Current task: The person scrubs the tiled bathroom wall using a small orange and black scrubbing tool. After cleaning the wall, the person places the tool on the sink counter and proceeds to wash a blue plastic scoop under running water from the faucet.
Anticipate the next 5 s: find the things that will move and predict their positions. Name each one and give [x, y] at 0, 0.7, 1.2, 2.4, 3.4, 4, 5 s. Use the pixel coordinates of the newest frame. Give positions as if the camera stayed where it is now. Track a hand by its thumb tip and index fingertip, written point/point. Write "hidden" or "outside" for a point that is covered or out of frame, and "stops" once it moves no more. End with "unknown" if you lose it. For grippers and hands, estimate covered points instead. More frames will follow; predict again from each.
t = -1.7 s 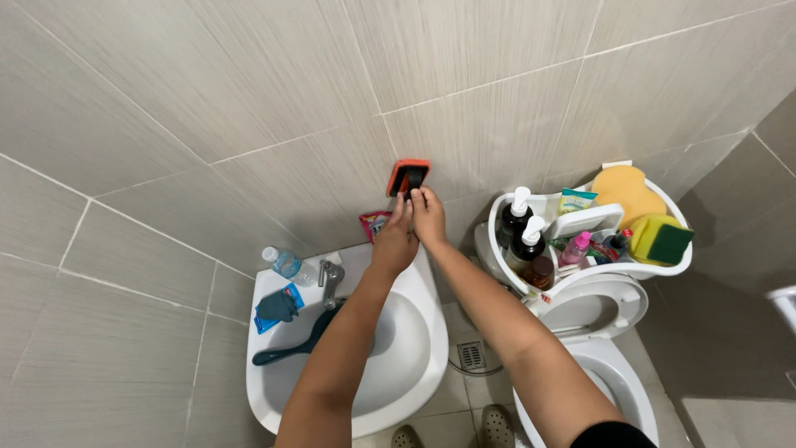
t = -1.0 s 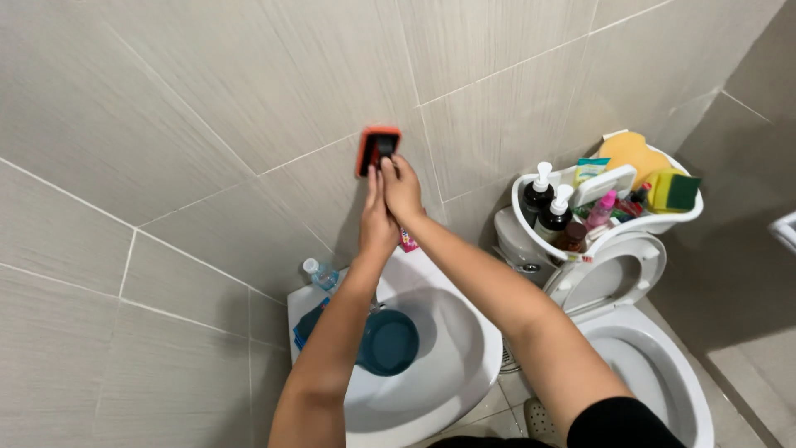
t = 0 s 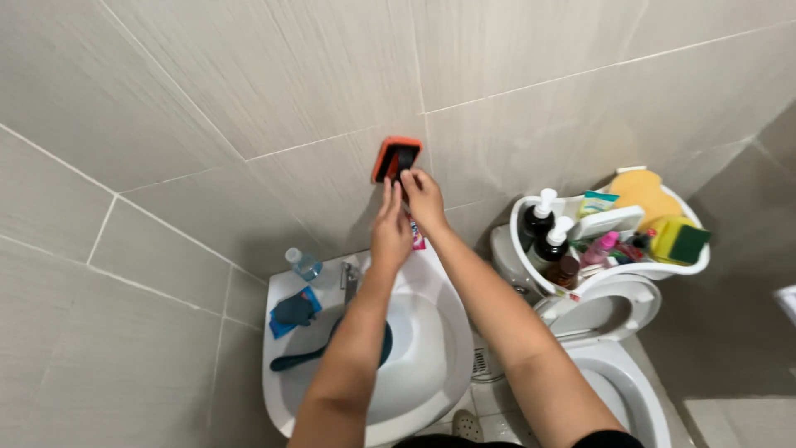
orange and black scrubber: [397, 161] [379, 190] [336, 113] [359, 213] [283, 88] [336, 176] [230, 166]
left hand: [401, 217]/[398, 183] [369, 244]/[361, 211] [296, 183]/[285, 145] [323, 264]/[315, 234] [180, 190]/[139, 154] [251, 248]/[238, 222] [156, 239]/[123, 219]
right hand: [402, 173]/[400, 172] [368, 203]/[364, 204] [296, 130]/[303, 129] [329, 227]/[326, 229] [161, 134]/[156, 140] [284, 204]/[281, 207] [152, 201]/[158, 204]

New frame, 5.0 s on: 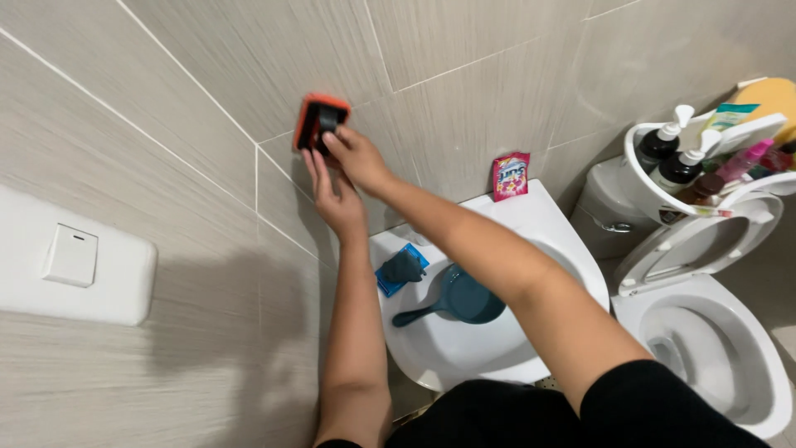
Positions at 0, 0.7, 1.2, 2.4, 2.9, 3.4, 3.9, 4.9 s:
orange and black scrubber: [321, 124] [435, 168] [466, 276] [472, 263] [489, 237] stops
chrome faucet lever: [456, 220] [456, 220] [456, 220] [456, 220] [456, 220] [424, 242] [448, 237] [448, 237]
left hand: [335, 174]/[313, 151] [429, 223]/[424, 203] [477, 310]/[474, 303] [487, 304]/[480, 292] [462, 320]/[463, 312] [432, 298]/[435, 292] [432, 274]/[432, 270] [417, 279]/[420, 273]
right hand: [322, 136]/[322, 141] [447, 172]/[440, 170] [473, 284]/[468, 285] [480, 262]/[477, 252] [449, 281]/[444, 283] [430, 249]/[418, 255] [447, 273]/[441, 272] [429, 263]/[428, 275]

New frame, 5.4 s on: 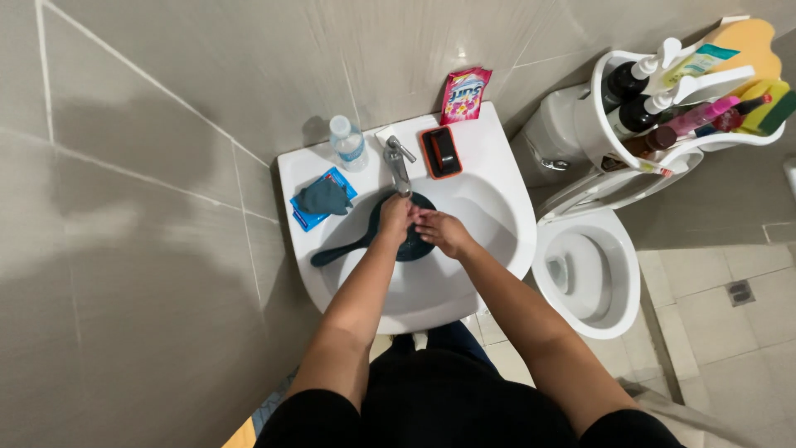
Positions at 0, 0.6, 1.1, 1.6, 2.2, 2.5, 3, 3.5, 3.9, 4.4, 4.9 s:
orange and black scrubber: [440, 152] [440, 152] [440, 152] [440, 152] [440, 152] [440, 152] [511, 159] [497, 155] [496, 137] [513, 135] [569, 124]
left hand: [410, 193]/[410, 206] [439, 229]/[436, 218] [453, 239]/[455, 234] [454, 246]/[450, 231] [501, 258]/[501, 245] [537, 249]/[534, 232] [524, 185]/[510, 167] [494, 171]/[495, 152] [500, 157]/[500, 133] [507, 155]/[510, 131] [560, 140]/[572, 117]
right hand: [427, 217]/[419, 212] [431, 213]/[426, 208] [457, 218]/[458, 211] [459, 233]/[452, 227] [503, 241]/[498, 234] [546, 229]/[542, 222] [559, 170]/[548, 163] [513, 163]/[502, 156] [508, 150]/[503, 141] [532, 153]/[523, 140] [582, 145]/[577, 127]

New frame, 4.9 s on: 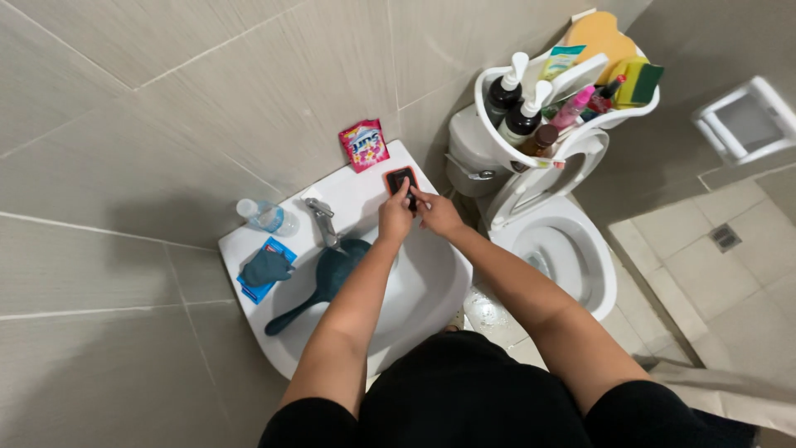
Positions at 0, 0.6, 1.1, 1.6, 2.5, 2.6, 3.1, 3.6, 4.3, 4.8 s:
orange and black scrubber: [403, 187] [407, 195] [408, 189] [419, 213] [448, 232] [450, 234] [455, 242] [458, 266] [437, 304] [406, 281]
left hand: [405, 201]/[407, 179] [415, 207]/[417, 188] [416, 203]/[415, 184] [421, 239]/[425, 216] [447, 265]/[457, 245] [452, 267]/[461, 246] [472, 288]/[478, 263] [466, 319]/[476, 295] [432, 365]/[438, 341] [396, 347]/[393, 319]
right hand: [417, 204]/[409, 189] [428, 219]/[418, 197] [431, 214]/[420, 195] [434, 248]/[424, 231] [459, 283]/[449, 266] [463, 282]/[453, 267] [485, 299]/[473, 281] [482, 324]/[470, 306] [452, 347]/[447, 338] [402, 343]/[400, 328]

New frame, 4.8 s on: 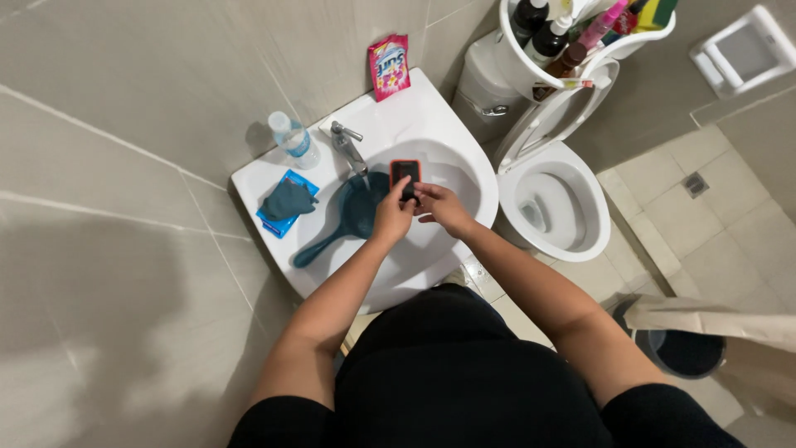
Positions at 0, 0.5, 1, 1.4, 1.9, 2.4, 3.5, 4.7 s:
orange and black scrubber: [405, 179] [360, 99] [342, 86] [369, 72] [420, 82] [413, 68] [436, 123] [366, 106]
left hand: [413, 202]/[410, 175] [385, 131]/[365, 108] [372, 124]/[346, 103] [395, 108]/[375, 91] [427, 126]/[419, 98] [408, 106]/[404, 78] [431, 154]/[430, 128] [381, 130]/[378, 111]
right hand: [420, 195]/[416, 186] [370, 113]/[371, 114] [355, 105]/[354, 111] [382, 94]/[381, 99] [427, 106]/[420, 107] [414, 95]/[406, 86] [437, 152]/[431, 142] [392, 126]/[391, 118]

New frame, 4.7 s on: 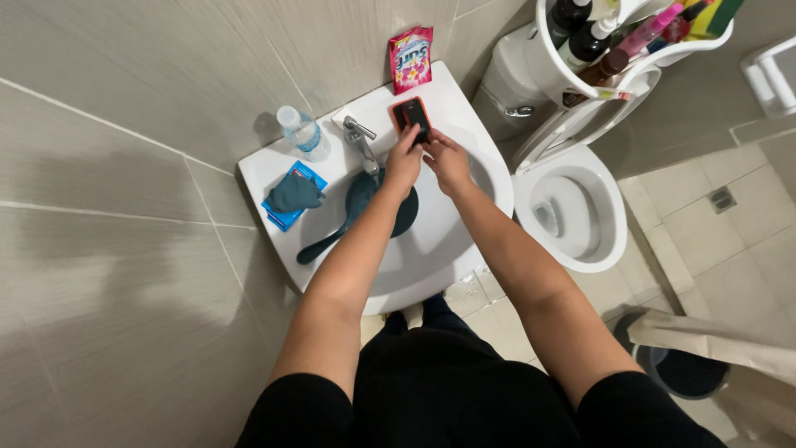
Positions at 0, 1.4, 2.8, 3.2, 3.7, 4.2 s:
blue plastic scoop: [377, 205] [377, 205] [399, 216] [405, 232] [404, 227] [404, 200]
left hand: [419, 144]/[417, 123] [384, 200]/[392, 199] [373, 195]/[366, 193] [385, 206]/[383, 200] [399, 207]/[397, 199] [407, 208]/[410, 199]
right hand: [432, 141]/[430, 131] [402, 204]/[399, 200] [425, 206]/[417, 209] [416, 195]/[407, 198] [440, 196]/[424, 196] [445, 195]/[429, 195]

